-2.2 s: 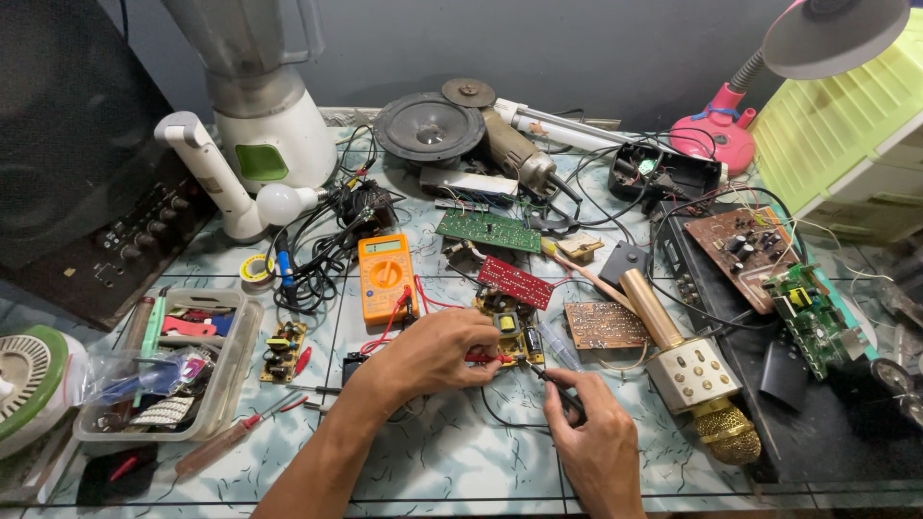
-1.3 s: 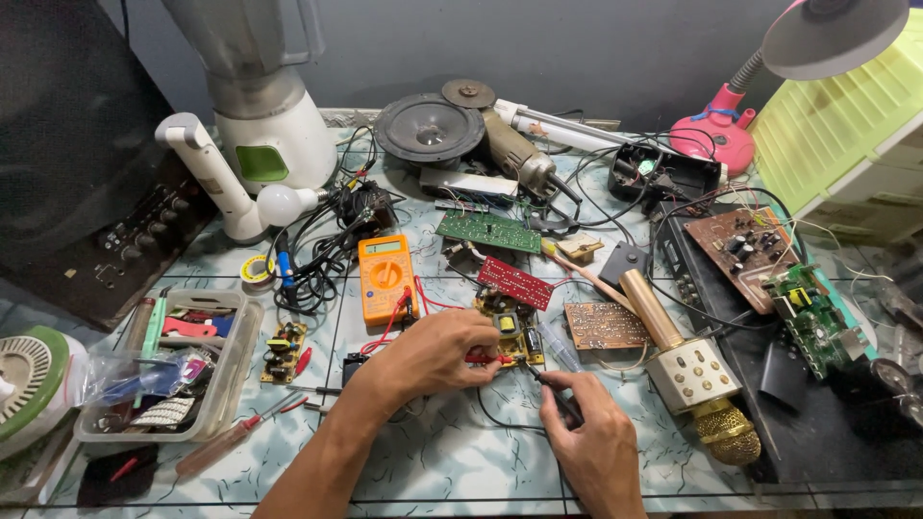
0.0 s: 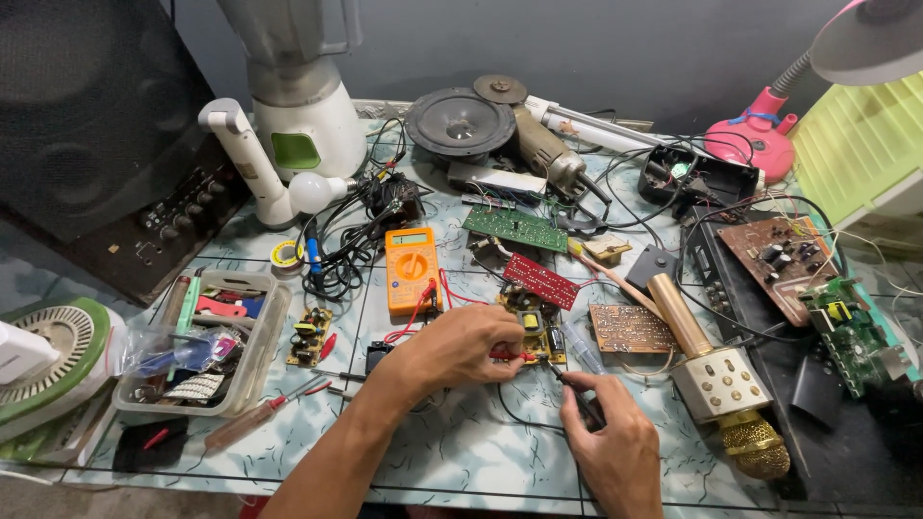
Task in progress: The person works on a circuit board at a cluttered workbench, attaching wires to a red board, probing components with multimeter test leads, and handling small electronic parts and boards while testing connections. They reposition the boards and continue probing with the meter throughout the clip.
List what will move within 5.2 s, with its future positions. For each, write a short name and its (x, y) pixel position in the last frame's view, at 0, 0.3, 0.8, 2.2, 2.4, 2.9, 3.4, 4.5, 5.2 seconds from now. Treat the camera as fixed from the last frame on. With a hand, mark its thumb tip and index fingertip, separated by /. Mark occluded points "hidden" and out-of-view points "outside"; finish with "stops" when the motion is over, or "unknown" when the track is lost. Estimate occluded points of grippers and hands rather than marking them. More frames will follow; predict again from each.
red multimeter probe: (502, 353) (502, 353) (502, 353) (503, 353) (502, 354) (504, 354) (503, 353) (494, 339) (492, 333)
left hand: (520, 362)/(502, 361) (518, 363)/(502, 361) (520, 361)/(504, 360) (520, 360)/(502, 360) (519, 362)/(503, 361) (520, 361)/(504, 360) (518, 363)/(504, 362) (511, 343)/(490, 340) (510, 336)/(493, 337)

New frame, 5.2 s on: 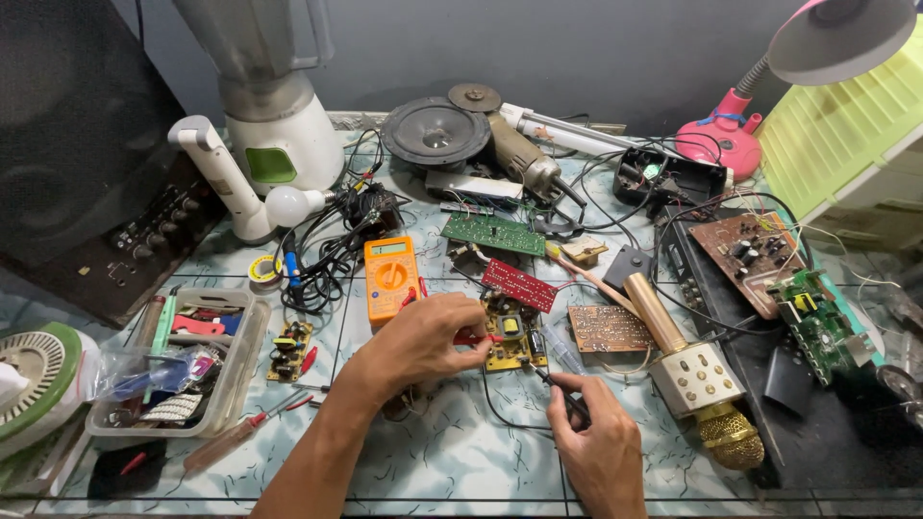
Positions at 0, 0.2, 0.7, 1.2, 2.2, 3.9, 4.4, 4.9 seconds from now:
red multimeter probe: (470, 340) (471, 334) (499, 342) (546, 371) (535, 373) hidden hidden (548, 334)
black multimeter probe: (570, 399) (569, 399) (578, 398) (594, 399) (600, 402) hidden hidden (589, 372)
left hand: (488, 343)/(472, 344) (491, 337)/(475, 336) (526, 346)/(511, 344) (571, 373)/(554, 374) (562, 371)/(537, 371) unknown
right hand: (554, 395)/(551, 381) (557, 397)/(555, 379) (575, 391)/(574, 359) (579, 387)/(576, 370) (578, 376)/(568, 388) unknown

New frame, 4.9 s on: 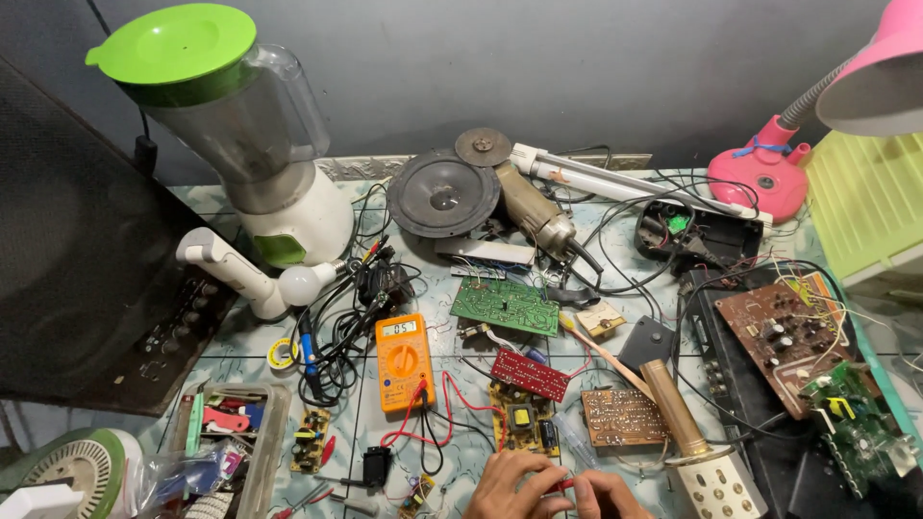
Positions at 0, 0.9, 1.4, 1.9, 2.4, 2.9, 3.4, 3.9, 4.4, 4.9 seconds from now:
red multimeter probe: (557, 486) (490, 444) (502, 494) (506, 507) (502, 515) (499, 504) (498, 502) (493, 500) (493, 499) (483, 492)
black multimeter probe: (601, 499) (598, 487) (562, 492) (552, 480) (516, 488) (508, 473) (508, 471) (503, 467) (503, 466) (488, 457)
red circuit board: (529, 375) (529, 375) (529, 375) (529, 375) (529, 375) (529, 375) (529, 375) (529, 376) (534, 368) (557, 435)
left hand: (573, 497)/(563, 470) (498, 449)/(495, 431) (517, 495)/(492, 500) (515, 496)/(530, 484) (537, 501)/(496, 518) (522, 489)/(511, 495) (518, 484)/(506, 495) (515, 482)/(507, 493) (515, 482)/(505, 493) (504, 472)/(494, 490)
right hand: (580, 473)/(568, 486) (575, 488)/(572, 459) (568, 495)/(547, 455) (548, 491)/(546, 468) (559, 493)/(562, 460) (603, 486)/(603, 460) (595, 459)/(607, 428) (547, 408)/(552, 361) (547, 395)/(555, 356) (553, 464)/(575, 432)

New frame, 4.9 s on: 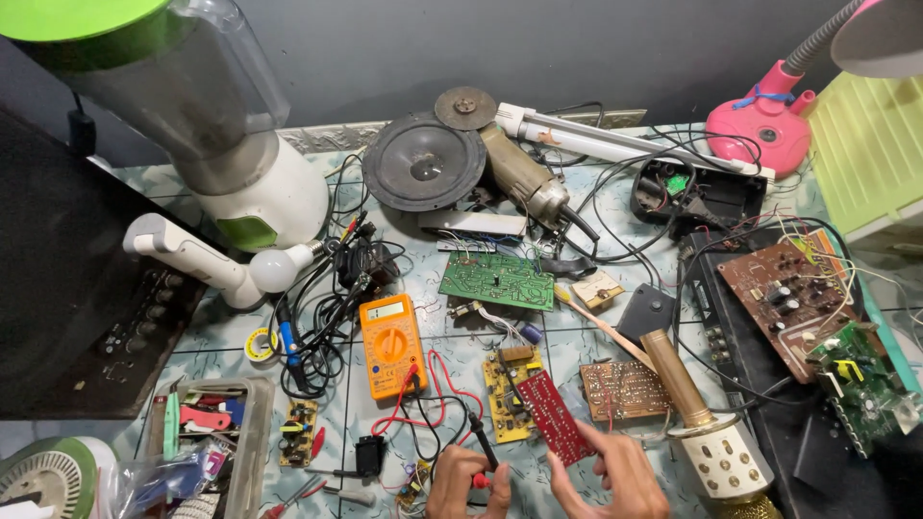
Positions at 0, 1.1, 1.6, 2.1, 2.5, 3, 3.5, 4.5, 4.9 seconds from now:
red multimeter probe: (480, 480) (484, 476) (523, 516) (506, 498) (509, 505) hidden hidden hidden hidden
black multimeter probe: (485, 444) (489, 439) (546, 487) (585, 516) outside outside outside stops
red circuit board: (555, 417) (521, 449) stops
left hand: (502, 459)/(493, 477) (508, 457)/(495, 470) (537, 505)/(526, 492) (516, 507)/(510, 460) (519, 500)/(511, 480) (491, 493)/(513, 485) (495, 489)/(513, 481) (502, 490)/(518, 479) (507, 488)/(521, 479)
right hand: (553, 449)/(575, 415) (527, 482)/(544, 454) (542, 496)/(537, 483) (584, 515)/(585, 493) outside/(570, 500) outside outside outside outside

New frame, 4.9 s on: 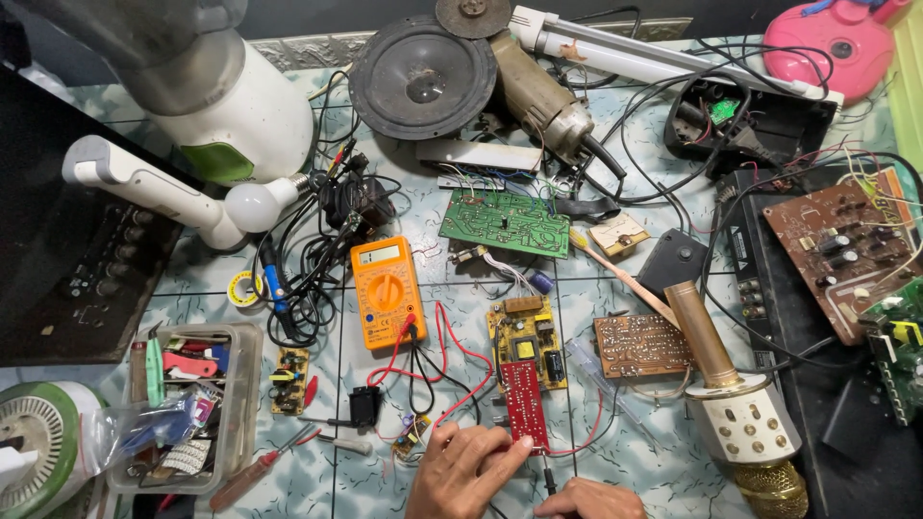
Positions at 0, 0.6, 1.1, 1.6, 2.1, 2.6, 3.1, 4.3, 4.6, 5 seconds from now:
right hand: (539, 504)/(535, 518) (558, 500)/(539, 512) (551, 505)/(537, 513) (548, 506)/(535, 515) (550, 504)/(534, 514) (549, 505)/(535, 514) (548, 508)/(534, 514) (553, 504)/(534, 513) stops

